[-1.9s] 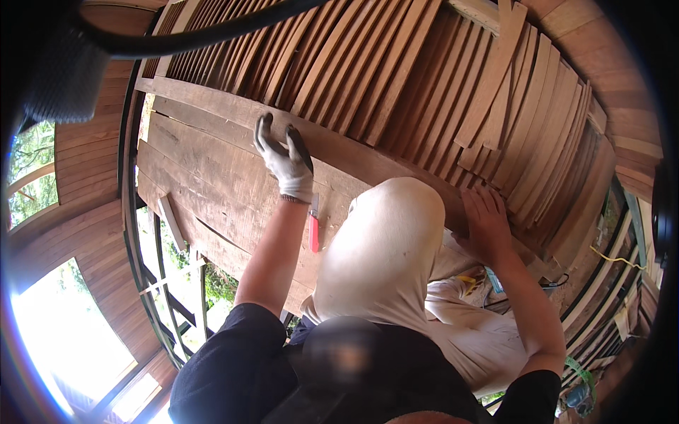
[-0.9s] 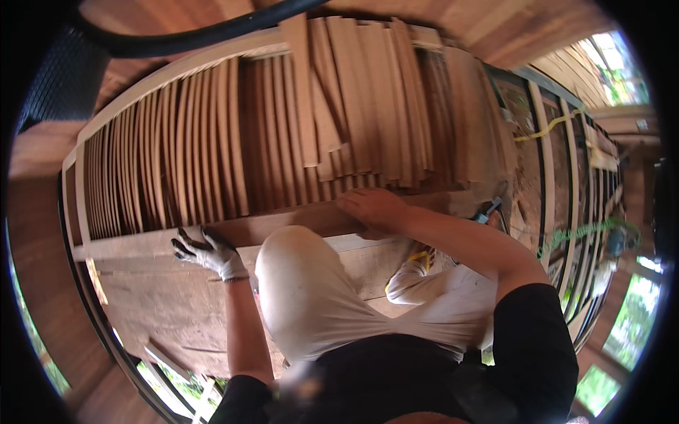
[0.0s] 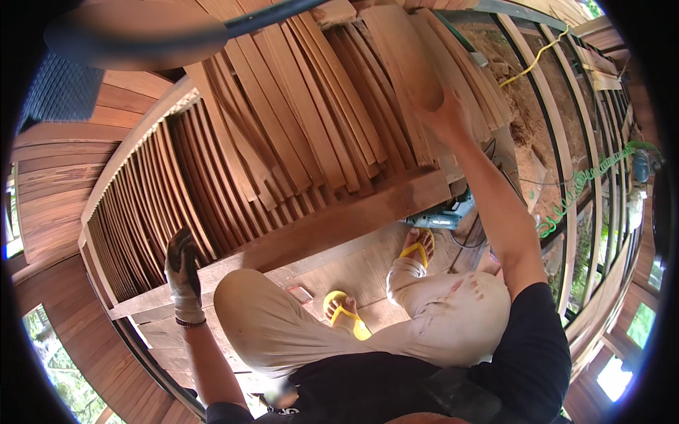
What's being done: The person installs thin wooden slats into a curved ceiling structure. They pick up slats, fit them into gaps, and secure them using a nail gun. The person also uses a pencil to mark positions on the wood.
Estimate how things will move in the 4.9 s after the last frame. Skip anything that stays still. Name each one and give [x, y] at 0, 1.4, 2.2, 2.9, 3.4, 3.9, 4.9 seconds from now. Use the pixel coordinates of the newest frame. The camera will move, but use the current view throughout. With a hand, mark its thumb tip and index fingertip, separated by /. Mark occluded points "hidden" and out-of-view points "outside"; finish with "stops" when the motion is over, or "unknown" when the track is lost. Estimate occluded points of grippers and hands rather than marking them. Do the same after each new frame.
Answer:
long wooden frame rail: [265, 252] [238, 258] [232, 265] [226, 269] [224, 274] [220, 270] [221, 269]
wide wooden board with tenons: [405, 69] [395, 89] [439, 66] hidden hidden hidden hidden
thin wooden slat: hidden hidden hidden hidden [151, 230] [146, 226] [146, 204]
left hand: [189, 245]/[184, 229] [351, 239]/[349, 205] [157, 289]/[172, 300] stops
right hand: [413, 109]/[445, 85] [412, 110]/[424, 97] [458, 93]/[471, 66] [172, 219]/[165, 219] [172, 249]/[178, 247] [171, 243]/[178, 239] [164, 223]/[161, 223]

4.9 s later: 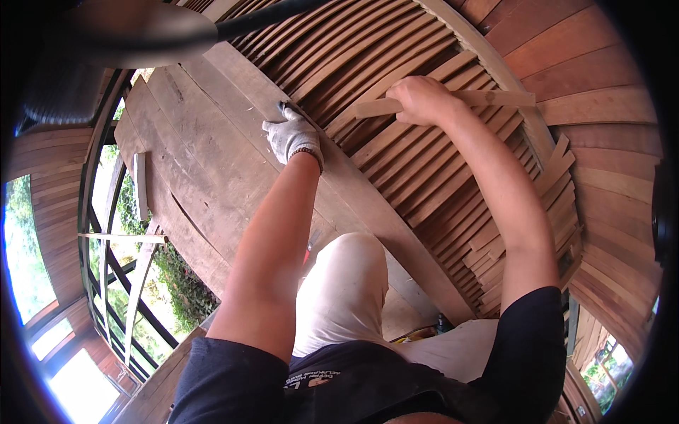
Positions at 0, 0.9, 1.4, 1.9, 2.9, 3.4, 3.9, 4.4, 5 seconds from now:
long wooden frame rail: [342, 178] [341, 176] [335, 172] [335, 172] [333, 172] [329, 172] [327, 171] [329, 174] [323, 168]
thin wooden slat: [446, 101] [446, 98] [423, 172] [516, 204] [525, 196] stops
thin wooden slat: [468, 169] [468, 169] [468, 169] [468, 169] [466, 173] [456, 197] [471, 186] [495, 197] [501, 179]
thin wooden slat: hidden hidden hidden [461, 157] [461, 157] [461, 157] [457, 163] [480, 184] [488, 163]
right hand: [405, 112]/[399, 103] [409, 116]/[394, 105] [405, 176]/[402, 172] [495, 220]/[489, 211] [499, 132]/[488, 138] [483, 144]/[478, 147] [478, 136]/[477, 137] [490, 149]/[489, 151] [518, 146]/[527, 148]

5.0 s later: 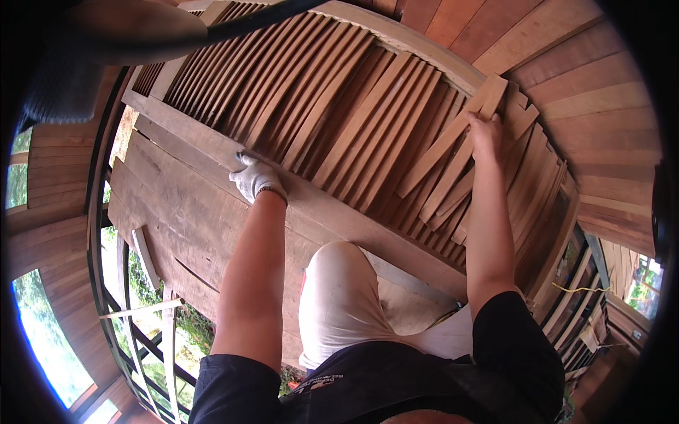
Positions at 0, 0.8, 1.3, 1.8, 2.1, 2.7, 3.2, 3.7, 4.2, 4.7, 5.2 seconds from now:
long wooden frame rail: [297, 196] [294, 190] [298, 194] [316, 199] [317, 196] [358, 224] [361, 225] [355, 221] [371, 226] [345, 212] [325, 194]
bunch of thin wooden slats: [363, 119] [363, 119] [363, 119] [363, 119] [363, 119] [377, 105] [382, 106] [396, 114] [454, 127] [456, 146] [456, 146]
left hand: [240, 152]/[234, 174] [241, 155]/[237, 175] [240, 155]/[237, 173] [237, 146]/[234, 165] [264, 138]/[224, 147] [376, 147]/[352, 98] [376, 145]/[351, 99] [386, 139]/[368, 121] [449, 154]/[433, 124] [422, 152]/[396, 120] [262, 151]/[256, 164]
right hand: [471, 112]/[483, 111] [402, 124]/[425, 112] [392, 145]/[415, 132] [399, 261]/[407, 230] [399, 253]/[400, 228] [404, 251]/[405, 229] [403, 251]/[404, 230] [401, 248]/[403, 229] [395, 253]/[402, 233] [403, 251]/[408, 233] [410, 253]/[412, 232]

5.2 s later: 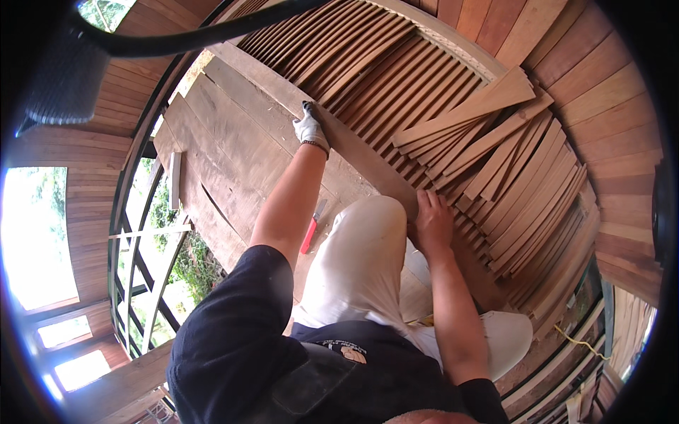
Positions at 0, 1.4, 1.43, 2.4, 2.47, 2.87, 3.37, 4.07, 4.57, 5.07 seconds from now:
long wooden frame rail: [350, 148] [423, 225] [424, 223] [426, 228] [426, 228] [426, 228] [427, 224] [417, 220] stops
wide wooden board with tenons: [562, 270] [560, 269] [561, 266] [549, 246] [546, 252] [542, 255] [546, 260] [549, 253] stops
left hand: [306, 102]/[299, 117] [442, 288]/[476, 270] [443, 288]/[476, 269] [493, 268]/[497, 264] [497, 268]/[501, 264] [501, 263]/[503, 260] [466, 312]/[492, 283] [462, 311]/[488, 287] stops
right hand: [414, 218]/[419, 195] [540, 288]/[552, 295] [538, 286]/[551, 293] [525, 282]/[530, 278] [526, 281]/[529, 277] [528, 276]/[527, 268] [529, 284]/[526, 273] [526, 285]/[524, 276] [524, 284]/[523, 274] [525, 281]/[532, 268]

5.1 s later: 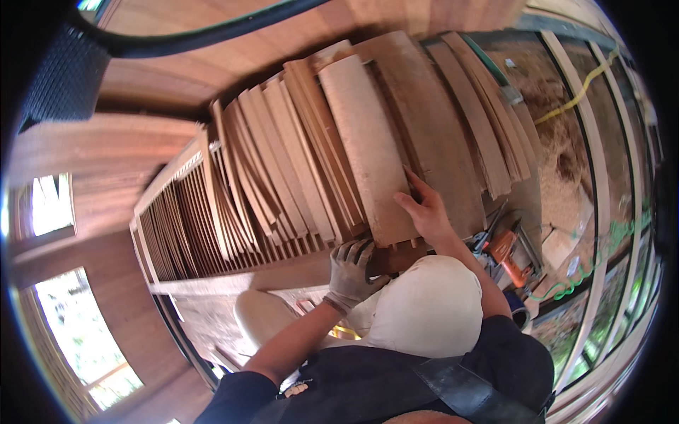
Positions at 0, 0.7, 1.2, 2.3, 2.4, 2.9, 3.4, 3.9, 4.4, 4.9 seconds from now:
long wooden frame rail: [276, 276] [270, 275] [269, 276] [293, 272] [295, 272] [290, 270] [291, 271] [286, 272] [301, 273] [262, 267]
wide wooden board with tenons: [368, 148] [369, 147] [367, 148] [384, 177] [384, 178] [381, 175] [374, 174] stops
left hand: [387, 276]/[373, 242] [377, 276]/[364, 243] [379, 277]/[367, 244] [389, 277]/[375, 240] [388, 278]/[374, 241] [390, 277]/[375, 240] [389, 277]/[378, 240] [388, 276]/[375, 238] [308, 263]/[285, 239] [205, 279]/[214, 295]
right hand: [397, 194]/[402, 167] [390, 196]/[396, 168] [390, 195]/[397, 169] [444, 247]/[447, 213] [437, 251]/[443, 217] [429, 242]/[437, 215] [446, 223]/[451, 193] [464, 213]/[460, 172] [464, 187]/[461, 168] [467, 173]/[468, 162]

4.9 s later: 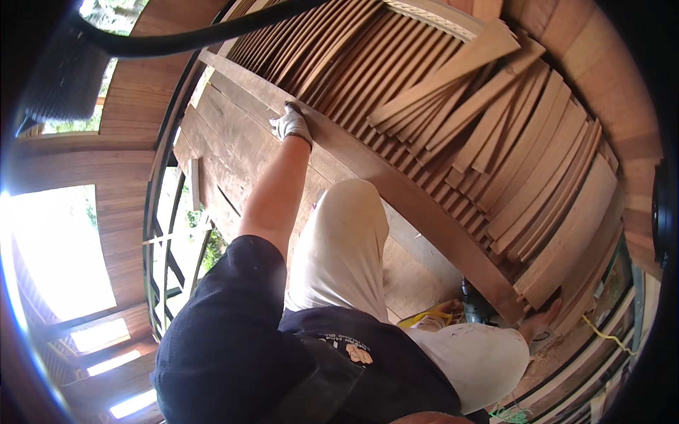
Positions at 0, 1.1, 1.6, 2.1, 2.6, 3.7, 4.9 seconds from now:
long wooden frame rail: [350, 152] [331, 137] [329, 132] [334, 137] [311, 120] [335, 139] [325, 130]
thin wooden slat: hidden [289, 22] [327, 26] [313, 11] stops
thin wooden slat: hidden hidden [312, 38] [312, 38] [339, 40] [399, 40] [399, 40]
thin wooden slat: hidden hidden hidden hidden [332, 38] [339, 40] [381, 38]
left hand: [287, 100]/[272, 121] [281, 106]/[293, 123] [284, 106]/[294, 125] [286, 109]/[294, 127] [290, 109]/[301, 129] [285, 107]/[294, 128] [283, 108]/[293, 130]
right hand: [560, 299]/[560, 290] [347, 63]/[348, 71] [403, 50]/[404, 50] [311, 63]/[320, 73] [301, 73]/[303, 80] [318, 76]/[312, 75] [334, 81]/[326, 73]

